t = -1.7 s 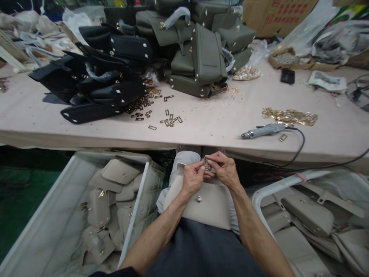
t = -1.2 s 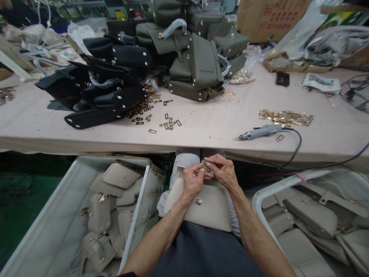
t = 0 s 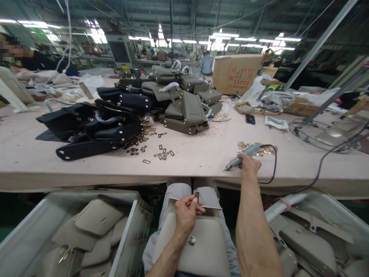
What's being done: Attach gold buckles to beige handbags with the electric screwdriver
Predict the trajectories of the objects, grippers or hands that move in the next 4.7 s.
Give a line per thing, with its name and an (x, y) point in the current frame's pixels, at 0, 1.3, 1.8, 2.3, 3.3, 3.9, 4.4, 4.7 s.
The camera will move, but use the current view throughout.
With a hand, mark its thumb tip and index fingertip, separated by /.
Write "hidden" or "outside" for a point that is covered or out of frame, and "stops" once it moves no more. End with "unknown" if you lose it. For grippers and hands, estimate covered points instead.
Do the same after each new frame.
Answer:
electric screwdriver: (243, 156) (217, 150) (217, 151) (217, 150) (217, 150) (216, 150) (222, 150) (235, 164)
right hand: (239, 153)/(246, 155) (219, 140)/(217, 145) (218, 141)/(218, 145) (219, 140)/(218, 145) (218, 141)/(218, 145) (217, 141)/(218, 146) (222, 141)/(222, 145) (227, 154)/(231, 157)

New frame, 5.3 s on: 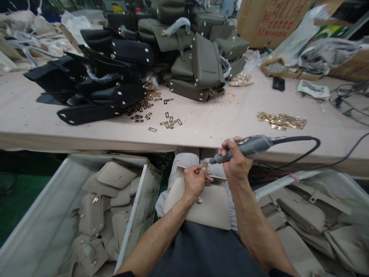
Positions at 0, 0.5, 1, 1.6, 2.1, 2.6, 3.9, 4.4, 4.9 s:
electric screwdriver: (243, 149) (235, 160) (229, 167) (262, 118) (251, 118) (249, 118) (252, 120) stops
left hand: (208, 166)/(209, 169) (208, 167)/(209, 171) (209, 168)/(208, 178) (208, 166)/(208, 168) stops
right hand: (230, 139)/(233, 142) (209, 157)/(212, 158) (207, 168)/(212, 165) (263, 104)/(264, 110) (252, 109)/(254, 112) (251, 109)/(253, 113) (254, 111)/(256, 115) stops

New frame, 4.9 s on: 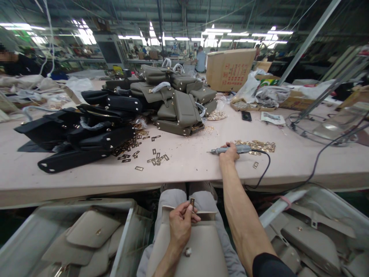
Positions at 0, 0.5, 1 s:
electric screwdriver: (232, 150) (232, 150) (233, 182)
right hand: (230, 142)/(232, 146) (231, 142)/(234, 145) (226, 172)/(228, 175)

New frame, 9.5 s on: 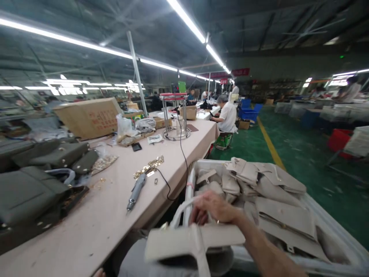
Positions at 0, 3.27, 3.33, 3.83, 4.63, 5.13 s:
beige handbag: (195, 248) hidden hidden outside outside outside
gold buckle: (156, 181) (155, 183) (156, 182) (150, 196) outside outside
right hand: (193, 200)/(192, 219) (154, 188)/(153, 183) (154, 184)/(153, 179) (148, 197)/(148, 197) outside outside

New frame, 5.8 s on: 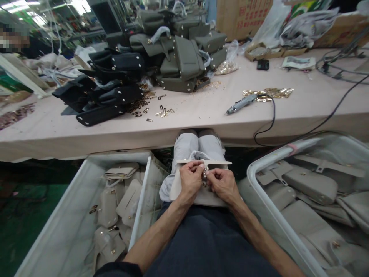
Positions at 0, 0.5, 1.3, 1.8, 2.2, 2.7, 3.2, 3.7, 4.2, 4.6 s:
beige handbag: (202, 186) (205, 190) (201, 181) (200, 176) (199, 177) (199, 179) (200, 179) (195, 173) (191, 172) (193, 179)
gold buckle: (206, 171) (208, 168) (201, 155) (198, 148) (198, 150) (197, 150) (199, 150) (197, 149) (195, 149) (193, 148)
left hand: (205, 165)/(204, 163) (203, 165)/(211, 167) unknown
right hand: (205, 173)/(207, 180) (210, 163)/(214, 174) unknown

